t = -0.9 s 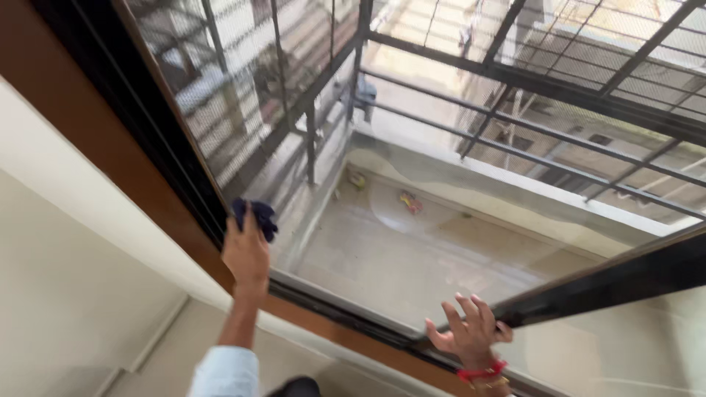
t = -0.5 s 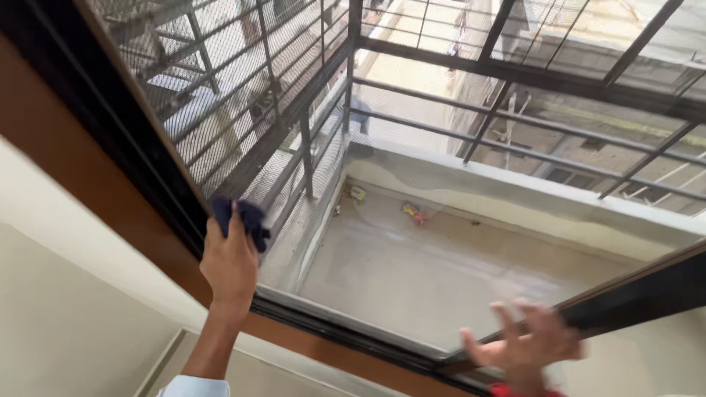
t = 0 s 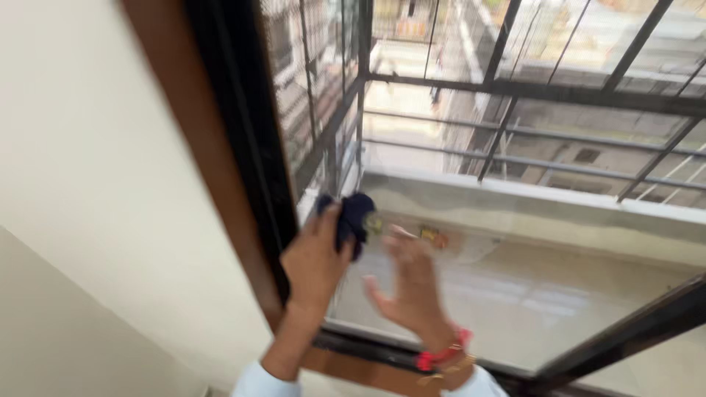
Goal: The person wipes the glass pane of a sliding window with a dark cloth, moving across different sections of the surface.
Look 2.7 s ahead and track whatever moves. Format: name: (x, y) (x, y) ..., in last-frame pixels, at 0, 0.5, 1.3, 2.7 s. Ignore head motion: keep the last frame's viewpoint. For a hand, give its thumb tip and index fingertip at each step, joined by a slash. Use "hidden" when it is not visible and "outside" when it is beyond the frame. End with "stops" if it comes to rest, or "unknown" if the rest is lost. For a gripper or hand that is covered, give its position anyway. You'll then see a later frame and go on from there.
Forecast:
dark navy cloth: (349, 221) (399, 236) (434, 241) (495, 241)
left hand: (351, 240)/(335, 207) (327, 236)/(328, 222) (332, 247)/(340, 238) (355, 242)/(367, 214)
right hand: (373, 281)/(391, 245) (392, 242)/(411, 226) (420, 249)/(427, 233) (480, 247)/(487, 228)

